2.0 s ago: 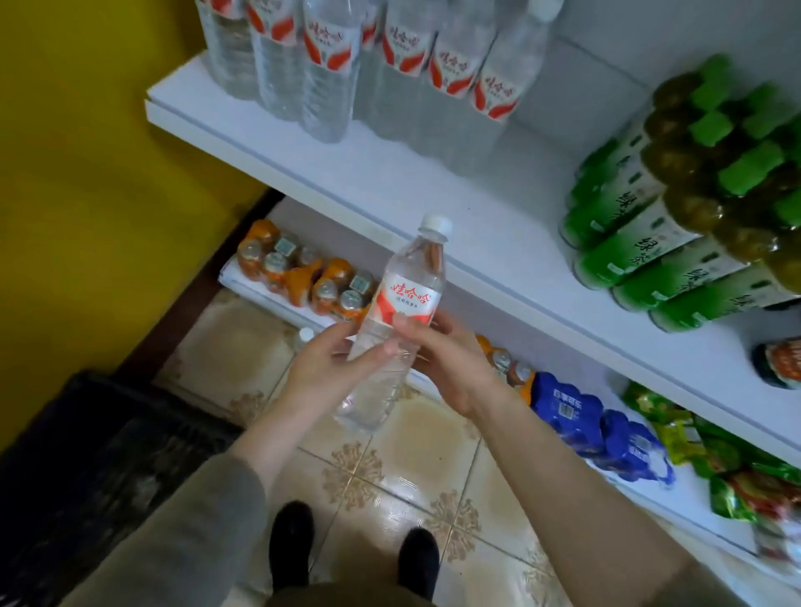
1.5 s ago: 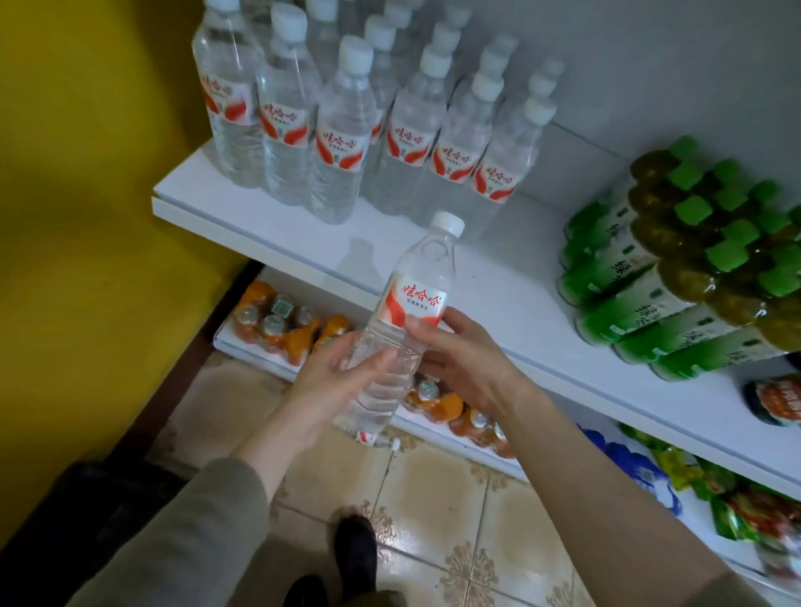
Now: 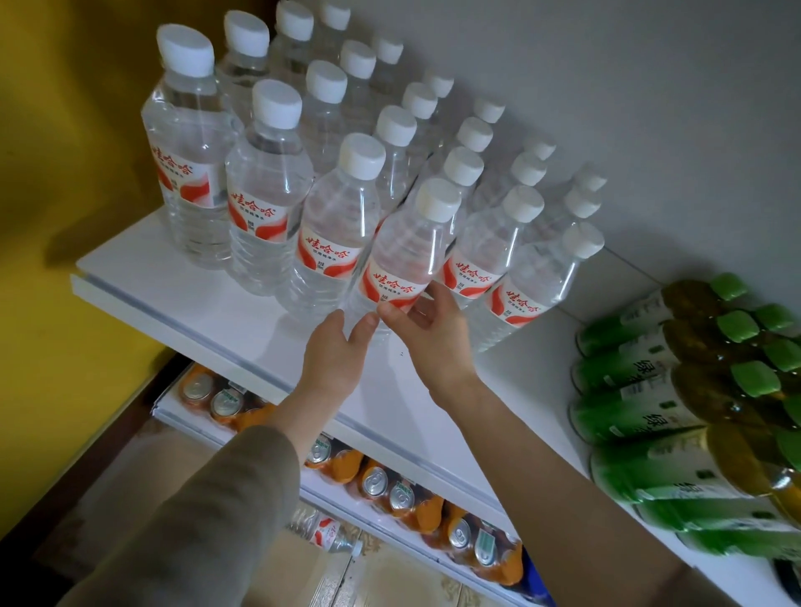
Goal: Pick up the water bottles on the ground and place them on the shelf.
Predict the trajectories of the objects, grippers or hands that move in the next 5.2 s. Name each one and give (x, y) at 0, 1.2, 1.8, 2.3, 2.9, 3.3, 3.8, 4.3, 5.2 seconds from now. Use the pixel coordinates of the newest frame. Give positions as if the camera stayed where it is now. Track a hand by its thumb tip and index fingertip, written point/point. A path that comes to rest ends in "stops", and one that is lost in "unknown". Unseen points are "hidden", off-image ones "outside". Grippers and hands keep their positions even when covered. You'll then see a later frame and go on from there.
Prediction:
clear water bottle with red and white label: (256, 504) (256, 504) (256, 504) (256, 504) (245, 510) (167, 560) (163, 570) (411, 421) (454, 296)
left hand: (374, 304)/(360, 314) (373, 303)/(357, 333) (212, 503)/(212, 510) (239, 495)/(240, 494) (225, 503)/(232, 516) (160, 581)/(184, 522) outside/(183, 523) (419, 475)/(400, 398) (431, 334)/(406, 339)
right hand: (380, 305)/(399, 273) (375, 302)/(406, 275) (254, 486)/(275, 471) (244, 522)/(272, 480) (234, 531)/(254, 492) (193, 544)/(190, 509) (148, 578)/(176, 522) (410, 451)/(415, 407) (438, 324)/(459, 284)

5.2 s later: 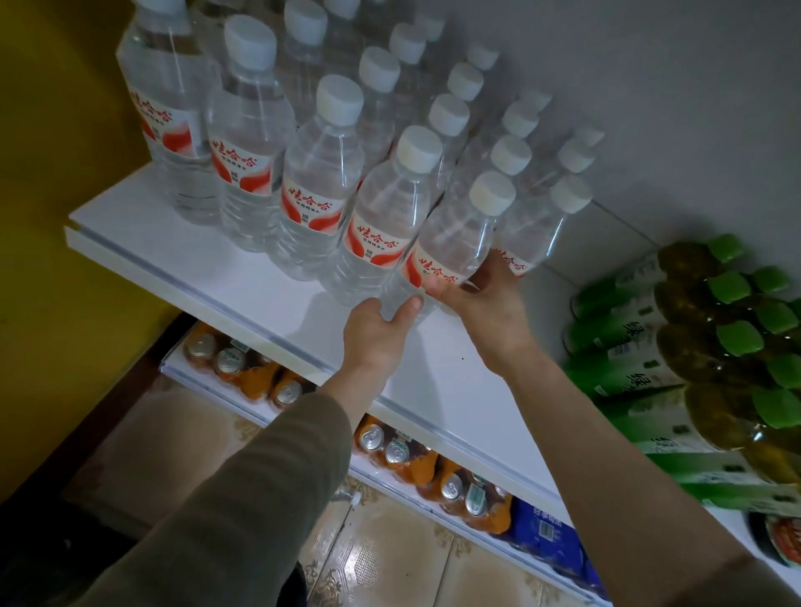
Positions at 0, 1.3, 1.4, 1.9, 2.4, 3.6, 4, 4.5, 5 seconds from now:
clear water bottle with red and white label: (340, 494) (340, 494) (340, 494) (340, 494) (317, 476) (282, 587) (327, 541) (502, 315) (496, 288)
left hand: (416, 289)/(393, 296) (344, 433)/(355, 442) (329, 477)/(338, 491) (288, 511)/(284, 492) (304, 482)/(317, 454) outside/(288, 570) (357, 595)/(326, 508) (492, 361)/(457, 326) (474, 321)/(449, 313)
right hand: (421, 278)/(445, 240) (387, 442)/(381, 445) (371, 483)/(366, 491) (332, 516)/(328, 529) (326, 491)/(329, 490) (290, 589)/(284, 553) (302, 583)/(323, 504) (470, 355)/(497, 316) (466, 320)/(495, 286)

